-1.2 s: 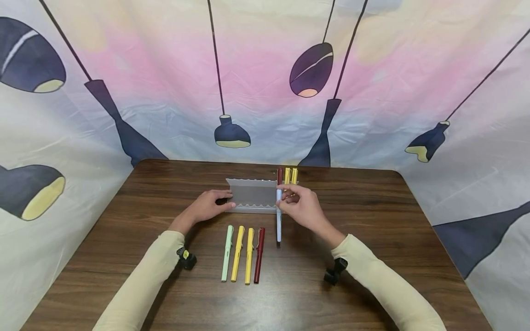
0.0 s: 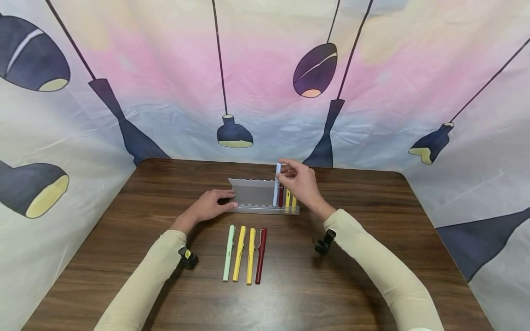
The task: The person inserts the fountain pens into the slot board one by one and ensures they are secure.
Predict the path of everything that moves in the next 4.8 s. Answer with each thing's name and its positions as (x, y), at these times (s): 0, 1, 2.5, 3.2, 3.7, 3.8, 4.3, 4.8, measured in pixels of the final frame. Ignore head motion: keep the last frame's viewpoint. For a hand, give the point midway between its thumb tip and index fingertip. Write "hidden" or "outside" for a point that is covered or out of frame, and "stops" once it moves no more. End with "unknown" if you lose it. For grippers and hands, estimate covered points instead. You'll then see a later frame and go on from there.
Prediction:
right hand: (270, 168) (267, 175) (269, 183) (261, 213) (256, 229) (254, 230) stops

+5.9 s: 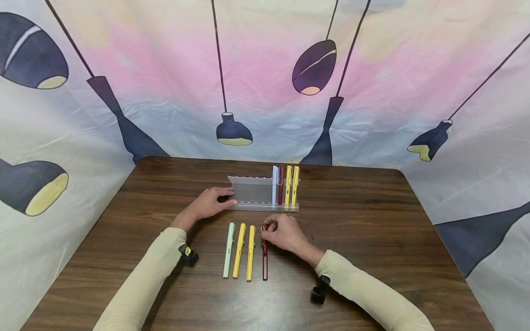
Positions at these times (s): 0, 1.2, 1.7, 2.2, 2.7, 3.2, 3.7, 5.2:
dark red fountain pen: (265, 253) (268, 246) (271, 230) (271, 214) (269, 195) (268, 186) stops
right hand: (257, 231) (259, 222) (264, 206) (264, 192) (263, 174) (261, 166) (261, 165) (260, 169)

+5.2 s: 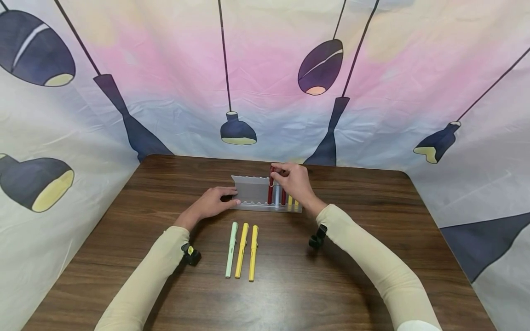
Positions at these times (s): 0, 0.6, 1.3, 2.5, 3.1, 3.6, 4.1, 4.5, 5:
right hand: (264, 169) (265, 169) (267, 187) (249, 227) (245, 230) (243, 231) (244, 232) (245, 230) (248, 226)

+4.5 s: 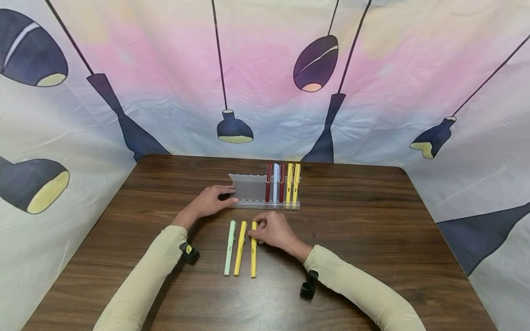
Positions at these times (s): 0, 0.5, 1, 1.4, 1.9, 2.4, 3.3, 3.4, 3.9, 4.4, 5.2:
yellow fountain pen: (253, 249) (257, 246) (261, 227) (260, 217) (263, 199) (264, 187) (263, 181) (262, 182) stops
right hand: (243, 228) (246, 225) (253, 206) (252, 195) (255, 177) (255, 166) (254, 162) (253, 163) (251, 167) stops

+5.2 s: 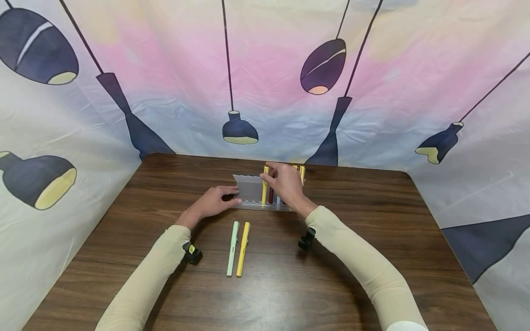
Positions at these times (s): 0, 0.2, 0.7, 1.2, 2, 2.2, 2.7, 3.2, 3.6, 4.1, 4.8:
yellow fountain pen: (243, 249) (243, 249) (243, 249) (243, 249) (243, 249) (243, 249) (243, 249) (242, 248) (243, 249) (246, 248) (257, 229)
right hand: (255, 168) (256, 168) (258, 169) (256, 189) (243, 219) (240, 223) (236, 225) (235, 227) (235, 227) (238, 225) (249, 206)

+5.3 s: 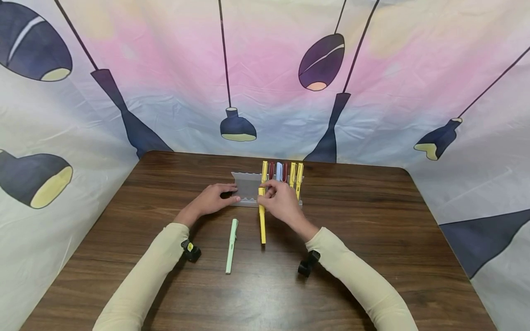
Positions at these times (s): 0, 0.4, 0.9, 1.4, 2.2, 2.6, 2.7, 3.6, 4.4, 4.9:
yellow fountain pen: (262, 216) (263, 205) (262, 191) (261, 181) stops
right hand: (252, 193) (253, 183) (252, 169) (252, 161) (249, 163) (247, 167) (247, 167) (249, 166) (254, 171) (252, 193)

